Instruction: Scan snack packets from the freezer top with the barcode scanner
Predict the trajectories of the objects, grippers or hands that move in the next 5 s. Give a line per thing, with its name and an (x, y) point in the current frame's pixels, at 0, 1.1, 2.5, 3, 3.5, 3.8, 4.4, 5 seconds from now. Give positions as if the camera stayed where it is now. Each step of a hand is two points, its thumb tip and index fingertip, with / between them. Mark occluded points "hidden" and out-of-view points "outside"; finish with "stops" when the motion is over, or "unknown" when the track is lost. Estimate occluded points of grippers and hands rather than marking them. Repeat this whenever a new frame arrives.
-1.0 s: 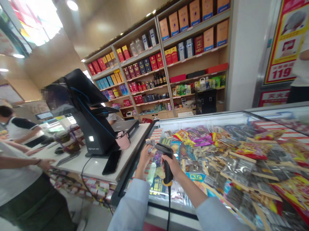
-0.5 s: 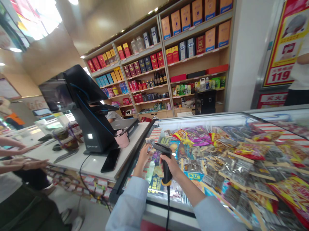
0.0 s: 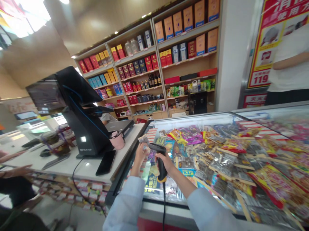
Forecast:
black and yellow barcode scanner: (160, 160) outside (194, 144) (190, 148) (185, 153) (182, 156) stops
yellow and red snack packet: (177, 136) (177, 136) (177, 136) (177, 137) (162, 141) (160, 145) (160, 140) (160, 140)
small clear snack packet: (144, 143) (230, 142) hidden hidden hidden hidden hidden hidden
left hand: (147, 150)/(147, 147) (250, 152)/(238, 141) (170, 136)/(167, 131) (176, 139)/(171, 133) (164, 143)/(160, 142) (162, 148)/(158, 141) (160, 146)/(155, 139) (160, 146)/(155, 139)
right hand: (156, 154)/(156, 160) outside (190, 138)/(191, 142) unknown

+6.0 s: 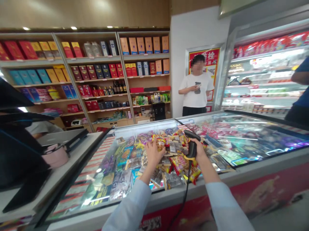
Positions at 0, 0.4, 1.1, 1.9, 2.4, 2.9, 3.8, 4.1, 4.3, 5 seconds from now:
black and yellow barcode scanner: (175, 143) (191, 146) (196, 141) (131, 149) (131, 150) (128, 155) (117, 172) (114, 175) (114, 174) (162, 148)
yellow and red snack packet: (159, 141) (160, 143) (156, 148) stops
small clear snack packet: hidden hidden hidden hidden (121, 141) (106, 145) (99, 160) (101, 160) (101, 159) (138, 143)
left hand: (163, 146)/(156, 138) (164, 149)/(158, 139) (147, 138)/(145, 133) unknown

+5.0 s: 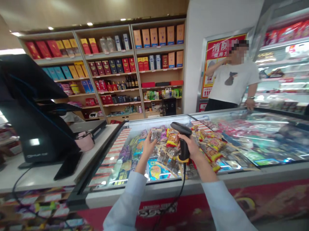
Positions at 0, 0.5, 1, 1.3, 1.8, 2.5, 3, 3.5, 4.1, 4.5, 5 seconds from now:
black and yellow barcode scanner: (183, 139) (208, 148) (216, 145) (159, 148) (155, 151) (150, 148) (152, 149) stops
black smartphone: (68, 166) (68, 166) (68, 166) (68, 166) (75, 160) (71, 156) (135, 160) (163, 184) (165, 210) (163, 173) (166, 160)
small clear snack packet: (154, 135) (163, 145) hidden hidden hidden hidden hidden hidden hidden hidden hidden
left hand: (155, 140)/(151, 131) (165, 145)/(164, 140) (161, 143)/(160, 138) (95, 152)/(88, 151) (82, 160)/(68, 162) (79, 156)/(67, 160) (135, 152)/(132, 148) (118, 197)/(118, 191) (137, 217)/(133, 201) (125, 168)/(121, 161) (127, 169)/(122, 164)
right hand: (178, 135)/(178, 136) (206, 142)/(205, 144) (210, 139)/(206, 139) (154, 142)/(158, 144) (151, 146)/(160, 142) (149, 151)/(152, 139) (134, 172)/(138, 153) (162, 201)/(167, 175) (174, 229)/(168, 194) (172, 187)/(165, 165) (171, 172)/(168, 155)

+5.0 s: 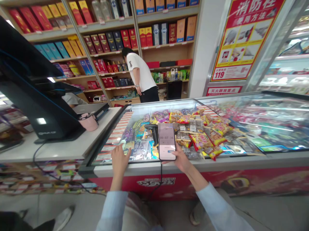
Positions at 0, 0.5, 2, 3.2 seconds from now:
black smartphone: (167, 142) (165, 136) (167, 140) (166, 139)
left hand: (129, 148)/(124, 144) (129, 148)/(125, 145) (154, 149)/(149, 133) (151, 146)/(147, 136)
right hand: (171, 153)/(169, 137) (171, 145)/(167, 131) (172, 141)/(163, 138) (172, 145)/(165, 137)

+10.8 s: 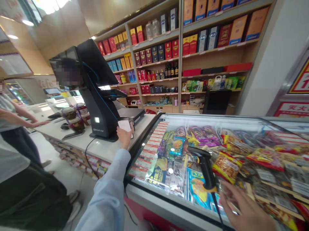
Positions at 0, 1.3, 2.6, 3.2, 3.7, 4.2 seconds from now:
black and yellow barcode scanner: (205, 164) (248, 148) (233, 163) (235, 163) (239, 163) (239, 164)
small clear snack packet with label: hidden (196, 160) (187, 136) (189, 136) stops
left hand: (132, 129)/(118, 127) (193, 167)/(190, 158) (190, 143)/(181, 131) (191, 144)/(183, 131) stops

